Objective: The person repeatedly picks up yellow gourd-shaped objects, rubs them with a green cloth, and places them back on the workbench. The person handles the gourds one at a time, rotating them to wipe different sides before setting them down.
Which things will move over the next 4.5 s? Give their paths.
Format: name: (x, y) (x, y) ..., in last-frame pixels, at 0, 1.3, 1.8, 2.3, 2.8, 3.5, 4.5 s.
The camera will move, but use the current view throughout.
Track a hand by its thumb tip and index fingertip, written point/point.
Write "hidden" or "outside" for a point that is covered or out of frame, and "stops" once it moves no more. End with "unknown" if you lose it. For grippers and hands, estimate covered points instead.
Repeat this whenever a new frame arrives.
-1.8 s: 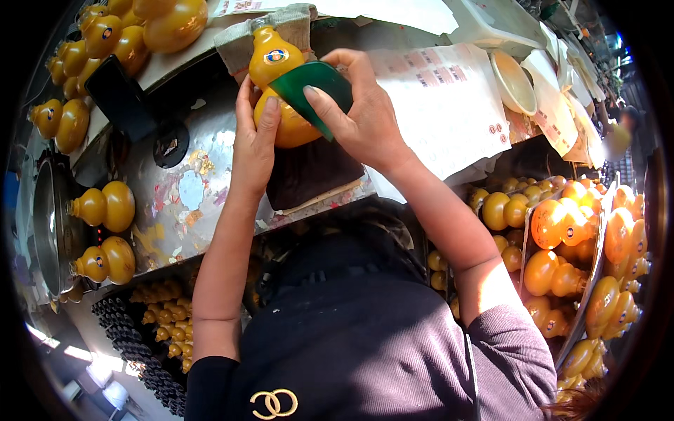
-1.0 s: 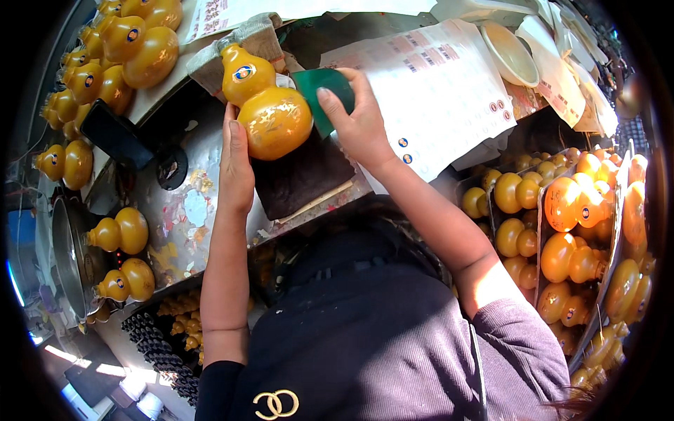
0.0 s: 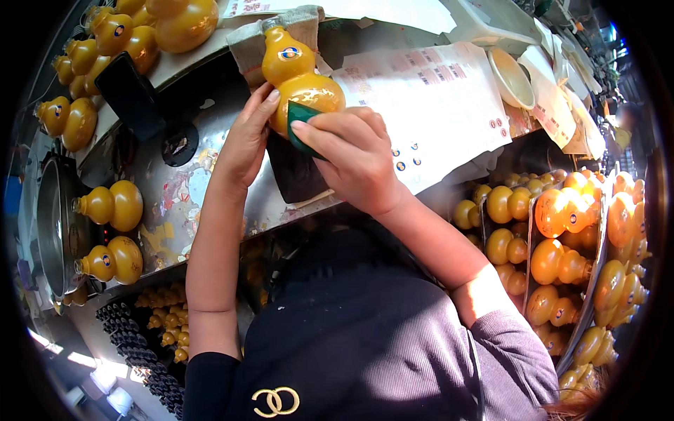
yellow gourd-shaped bottle: (299, 86) (294, 91) (294, 93) (302, 90) (308, 89) (137, 253) (141, 240)
green scraper pad: (303, 124) (306, 66) (342, 83) (366, 89) (399, 119) (363, 125) (272, 199)
left hand: (274, 92)/(283, 80) (281, 97)/(276, 82) (277, 88)/(279, 75) (251, 99)/(247, 79) (279, 23)/(266, 23) (107, 236)/(102, 242) (269, 358)/(266, 362)
right hand: (317, 151)/(298, 139) (304, 64)/(301, 42) (339, 76)/(340, 65) (368, 81)/(368, 73) (410, 93)/(400, 98) (373, 98)/(362, 110) (229, 163)/(247, 192)

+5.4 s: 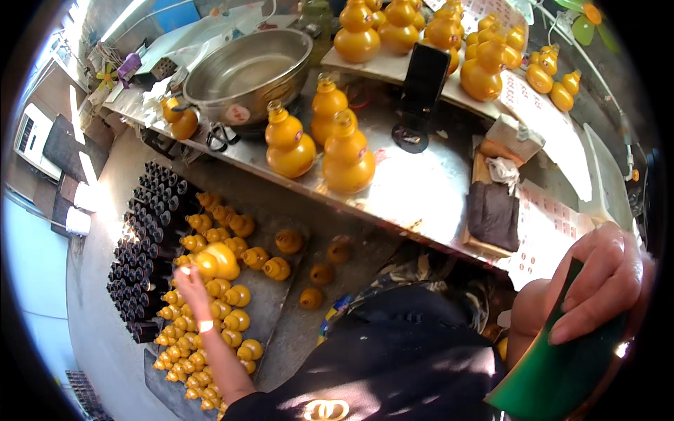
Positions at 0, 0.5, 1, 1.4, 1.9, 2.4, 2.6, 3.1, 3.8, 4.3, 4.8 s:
green scraper pad: (553, 363) (595, 280) (576, 246) (631, 237) (622, 280) (615, 258) (591, 244) (561, 249) (549, 265) (519, 245) (511, 232)
yellow gourd-shaped bottle: (213, 262) (167, 71) (255, 57) (255, 60) (249, 67) (246, 69) (238, 74) (218, 69) (195, 63) (488, 140) (507, 172)
left hand: (194, 269)/(192, 272) (118, 85)/(116, 71) (249, 47)/(244, 44) (251, 60)/(247, 57) (246, 55)/(244, 51) (239, 64)/(237, 58) (239, 66)/(238, 63) (243, 71)/(241, 70) (160, 46)/(159, 39) (496, 79)/(493, 72) (493, 205)/(512, 165)
right hand: (568, 333)/(579, 339) (622, 253)/(629, 226) (603, 207)/(595, 183) unknown

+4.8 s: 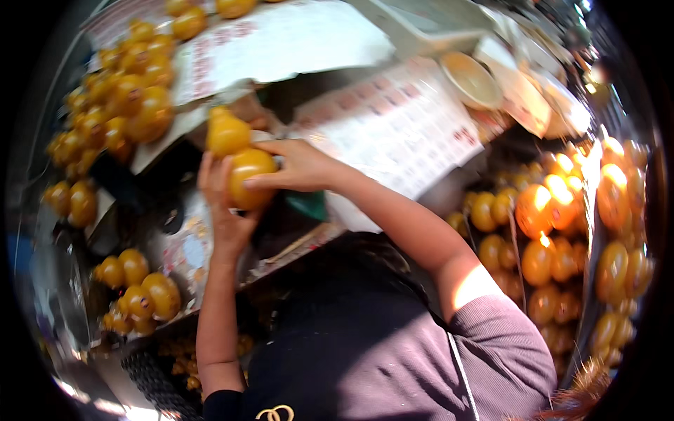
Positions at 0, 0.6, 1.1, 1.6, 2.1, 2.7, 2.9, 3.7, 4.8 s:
green scraper pad: (307, 203) (407, 180) (429, 216) (433, 213) (380, 211) (344, 223) (336, 228) (316, 204) (326, 211)
clear barcode decal: hidden hidden hidden (411, 166) (337, 165) (274, 188) (265, 202) (263, 181) (262, 187)
left hand: (266, 198)/(232, 157) (268, 197)/(229, 160) (269, 197)/(223, 161) (273, 202)/(239, 160) (274, 200)/(229, 161) (274, 197)/(227, 163) (274, 197)/(227, 163) (275, 204)/(224, 162) (246, 185)/(225, 155)
right hand: (253, 188)/(256, 149) (388, 143)/(388, 133) (424, 179)/(425, 191) (420, 169)/(420, 169) (346, 164)/(348, 167) (286, 188)/(289, 186) (273, 196)/(276, 195) (265, 168)/(272, 141) (269, 169)/(279, 148)

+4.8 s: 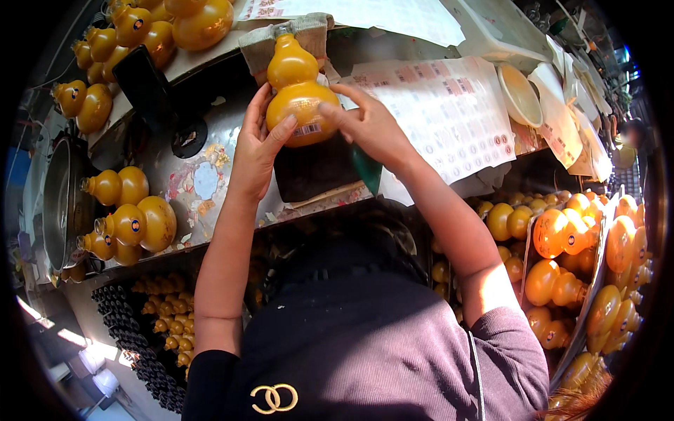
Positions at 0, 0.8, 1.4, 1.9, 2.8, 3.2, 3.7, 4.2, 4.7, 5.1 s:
green scraper pad: (366, 168) (365, 173) (363, 172) (363, 170) (352, 146) (315, 148) (349, 144) (363, 145) (363, 153) (360, 157)
left hand: (294, 117)/(273, 86) (297, 124)/(272, 87) (297, 128)/(275, 90) (291, 123)/(275, 90) (291, 121)/(279, 95) (275, 111)/(281, 94) (311, 106)/(273, 75) (292, 94)/(273, 76) (283, 98)/(279, 83) (283, 97)/(278, 84)
right hand: (323, 108)/(332, 95) (318, 128)/(323, 97) (317, 129)/(325, 94) (318, 119)/(323, 98) (348, 137)/(357, 130) (318, 159)/(316, 152) (354, 135)/(349, 130) (324, 92)/(326, 92) (320, 93)/(323, 98) (321, 95)/(322, 97)

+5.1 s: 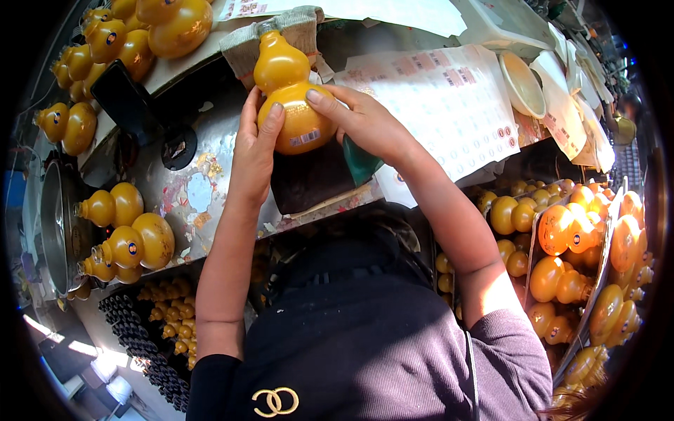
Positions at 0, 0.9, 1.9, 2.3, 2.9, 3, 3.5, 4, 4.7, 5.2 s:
green scraper pad: (359, 161) (360, 170) (331, 91) (310, 87) (353, 94) (338, 108) (303, 139) (301, 142) (309, 102) (305, 129)
left hand: (272, 104)/(267, 86) (263, 110)/(264, 89) (276, 104)/(263, 80) (266, 106)/(264, 84) (261, 98)/(265, 79) (258, 97)/(264, 78) (265, 96)/(281, 81) (264, 96)/(278, 83) (257, 102)/(272, 84) (250, 101)/(272, 89)
right hand: (313, 99)/(315, 97) (322, 103)/(316, 103) (332, 85)/(327, 65) (309, 82)/(303, 60) (350, 89)/(369, 71) (342, 104)/(363, 83) (316, 159)/(309, 147) (317, 168)/(312, 166) (306, 109)/(296, 79) (326, 151)/(310, 149)

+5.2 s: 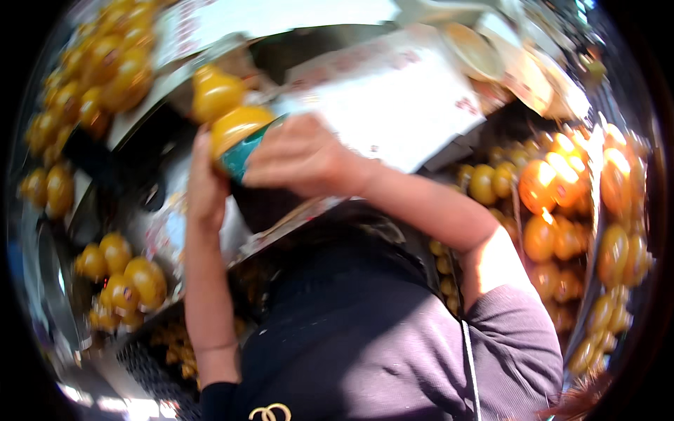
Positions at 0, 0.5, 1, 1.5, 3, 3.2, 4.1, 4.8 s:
green scraper pad: (249, 151) (400, 156) (428, 153) (445, 152) (304, 109) (299, 119) (292, 122) (289, 122)
round logo sticker: (460, 104) (460, 104) (459, 105) (448, 124) (217, 98) stops
left hand: (201, 135)/(219, 117) (247, 169)/(201, 122) (246, 166)/(207, 128) (248, 166)/(209, 129) (201, 109)/(202, 97) (216, 101)/(208, 92) (212, 103)/(211, 92) (208, 98)/(212, 90)
right hand: (274, 166)/(257, 169) (407, 124)/(392, 125) (461, 122)/(457, 109) (449, 123)/(449, 135) (227, 83)/(249, 90) (227, 90)/(243, 100) (225, 88)/(239, 99) (221, 91)/(243, 97)

